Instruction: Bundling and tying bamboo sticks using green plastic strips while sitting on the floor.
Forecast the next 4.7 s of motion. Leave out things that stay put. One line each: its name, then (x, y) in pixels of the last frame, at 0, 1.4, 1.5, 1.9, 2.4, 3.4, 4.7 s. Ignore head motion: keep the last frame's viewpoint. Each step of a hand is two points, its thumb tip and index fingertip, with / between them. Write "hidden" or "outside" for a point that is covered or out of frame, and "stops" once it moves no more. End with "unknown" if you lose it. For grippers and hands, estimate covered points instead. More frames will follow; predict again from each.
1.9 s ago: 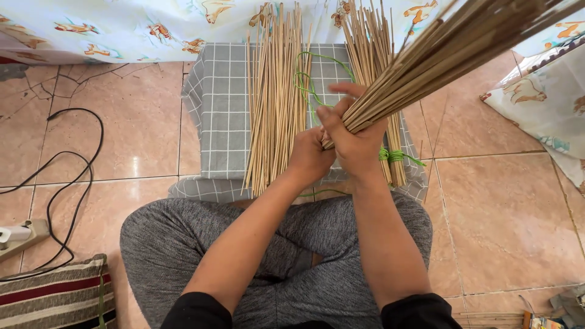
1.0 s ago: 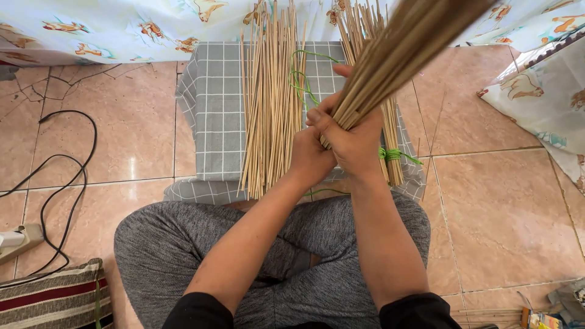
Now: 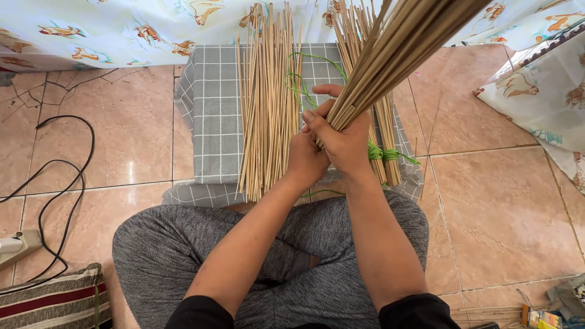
bundle of bamboo sticks: (384, 60) (438, 62) (439, 61) (261, 71) (281, 77) (200, 66) (245, 61)
green plastic strip: (301, 87) (301, 87) (301, 87) (301, 87) (335, 129) (314, 94) (300, 137)
left hand: (337, 137)/(329, 147) (347, 150)/(338, 152) (347, 152)/(340, 155) (289, 138)/(289, 154) (308, 151)/(310, 161) (255, 138)/(260, 141) (279, 137)/(279, 145)
right hand: (307, 113)/(321, 89) (331, 99)/(334, 96) (331, 102)/(336, 97) (347, 106)/(359, 86) (350, 115)/(347, 107) (446, 90)/(478, 78) (297, 143)/(291, 120)

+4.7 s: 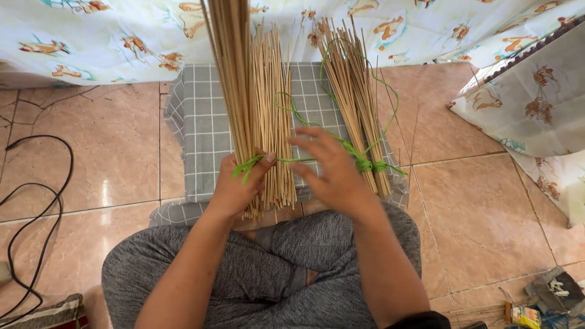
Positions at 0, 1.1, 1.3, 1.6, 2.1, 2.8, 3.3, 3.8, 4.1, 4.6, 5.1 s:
bundle of bamboo sticks: (235, 82) (157, 105) (154, 115) (168, 113) (135, 82) (29, 251) (95, 235) (145, 228) (153, 231) (32, 221) (60, 263)
green plastic strip: (302, 160) (310, 112) (298, 122) (279, 144) (277, 149) (258, 160) (352, 126) (285, 128) (263, 153) (251, 162) (247, 191)
left hand: (271, 155)/(271, 163) (224, 132)/(245, 162) (228, 142)/(255, 167) (258, 155)/(282, 165) (285, 171)/(251, 136) (261, 227)/(228, 232) (247, 202)/(216, 211) (272, 170)/(258, 172) (282, 177)/(274, 138) (239, 155)/(213, 151) (255, 206)/(232, 200)
right hand: (290, 161)/(284, 139) (299, 138)/(287, 142) (275, 175)/(273, 168) (266, 206)/(260, 187) (266, 188)/(269, 188) (268, 215)/(268, 200) (318, 157)/(309, 145) (283, 156)/(280, 153) (275, 174)/(273, 163) (299, 190)/(289, 187) (267, 219)/(266, 227)

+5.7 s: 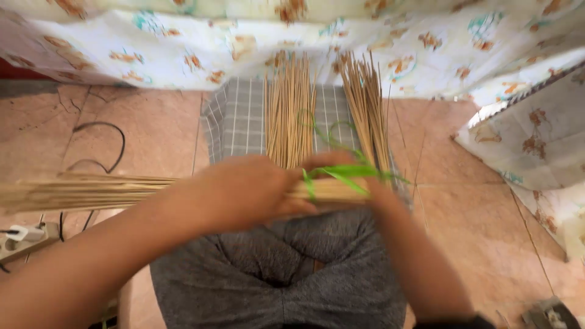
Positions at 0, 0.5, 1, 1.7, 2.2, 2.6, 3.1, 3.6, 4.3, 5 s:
bundle of bamboo sticks: (160, 192) (178, 207) (155, 201) (133, 191) (195, 221) (184, 208) (164, 205) (173, 216) (250, 262) (272, 232)
green plastic strip: (313, 181) (314, 192) (303, 197) (283, 154) (317, 209) (313, 232) (299, 215) (303, 207) (303, 190) (307, 153)
left hand: (305, 207)/(285, 188) (314, 210)/(295, 200) (301, 214)/(273, 201) (284, 175)/(258, 160) (312, 224)/(299, 220) (289, 241)/(285, 229) (269, 225)/(261, 220) (279, 220)/(271, 210) (311, 219)/(302, 196) (296, 156)/(302, 158)
right hand: (314, 197)/(303, 178) (312, 204)/(308, 208) (350, 244)/(350, 231) (311, 199)/(306, 205) (323, 216)/(314, 223) (362, 191)/(358, 193) (352, 198)/(342, 193) (350, 207)/(343, 206) (312, 187)/(310, 198) (309, 161)/(310, 150)

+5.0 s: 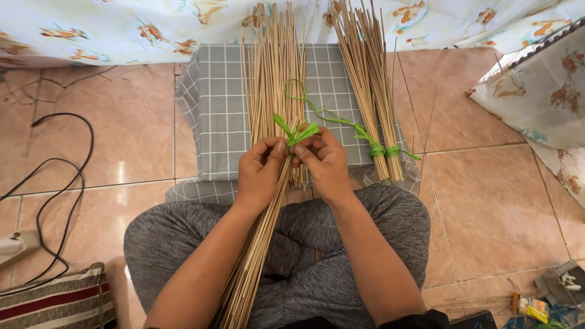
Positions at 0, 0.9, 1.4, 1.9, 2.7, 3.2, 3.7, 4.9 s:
bundle of bamboo sticks: (261, 233) (256, 225) (258, 220) (255, 219) (257, 220) (254, 221) (251, 219) (417, 95)
green plastic strip: (294, 137) (290, 144) (287, 143) (285, 143) (284, 150) (283, 149) (279, 150) (423, 173)
left hand: (282, 143)/(289, 144) (289, 143)/(291, 143) (279, 139)/(285, 149) (275, 135)/(285, 141) (274, 142)/(280, 155) (282, 142)/(285, 153) (253, 128)/(264, 140) (172, 158)/(165, 149)
right hand: (297, 146)/(298, 132) (292, 139)/(291, 149) (287, 143)/(286, 135) (290, 132)/(287, 141) (306, 160)/(304, 129) (286, 152)/(288, 148) (308, 158)/(316, 172) (411, 134)/(419, 138)

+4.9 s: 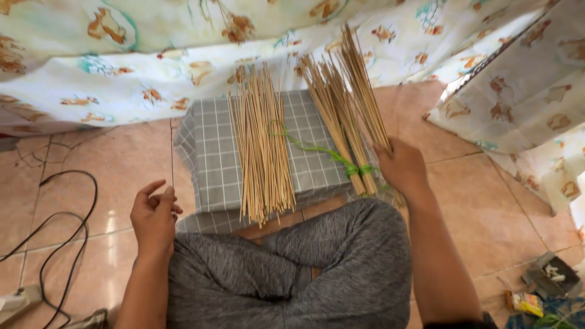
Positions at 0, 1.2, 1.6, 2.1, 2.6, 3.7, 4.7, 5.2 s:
bundle of bamboo sticks: (371, 114) (349, 126) stops
bunch of loose bamboo sticks: (261, 146) (264, 146) (258, 149) (255, 143) (256, 143) (243, 164) (237, 80) (283, 75)
green plastic strip: (391, 178) (366, 167) stops
left hand: (170, 190)/(163, 183) (249, 160)/(238, 163) (270, 164)/(246, 163) (258, 163)/(247, 158) (259, 164)/(245, 153) (254, 192)/(249, 189) (277, 141)/(261, 127) (284, 150)/(266, 131)
right hand: (374, 147)/(383, 151) (284, 189)/(287, 169) (270, 203)/(270, 182) (263, 205)/(265, 185) (260, 209)/(264, 185) (268, 210)/(271, 185) (226, 123)/(243, 100) (246, 122)/(248, 115)

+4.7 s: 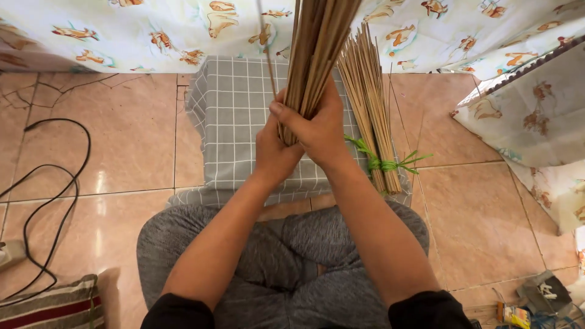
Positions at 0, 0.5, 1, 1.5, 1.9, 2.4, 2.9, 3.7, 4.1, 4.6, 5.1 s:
bunch of loose bamboo sticks: (311, 59) (368, 68) (385, 77) (363, 73) (340, 70) (347, 76) (352, 77) (357, 77) (254, 68) (294, 71) (260, 77)
green plastic strip: (319, 133) (319, 133) (319, 133) (319, 133) (319, 133) (319, 133) (319, 133) (319, 133) (319, 133) (308, 128) (294, 135)
left hand: (316, 132)/(300, 114) (318, 142)/(302, 119) (321, 139)/(306, 120) (314, 139)/(304, 133) (312, 142)/(300, 134) (312, 144)/(304, 139) (312, 145)/(306, 142) (313, 142)/(306, 146) (286, 109)/(281, 113) (299, 116)/(289, 130) (294, 118)/(293, 122)
right hand: (272, 107)/(294, 82) (294, 108)/(298, 100) (291, 113)/(319, 72) (289, 114)/(309, 82) (282, 128)/(285, 125) (294, 108)/(309, 92) (294, 113)/(314, 82) (294, 115)/(301, 95) (343, 102)/(342, 91) (311, 124)/(308, 120) (301, 137)/(298, 132)

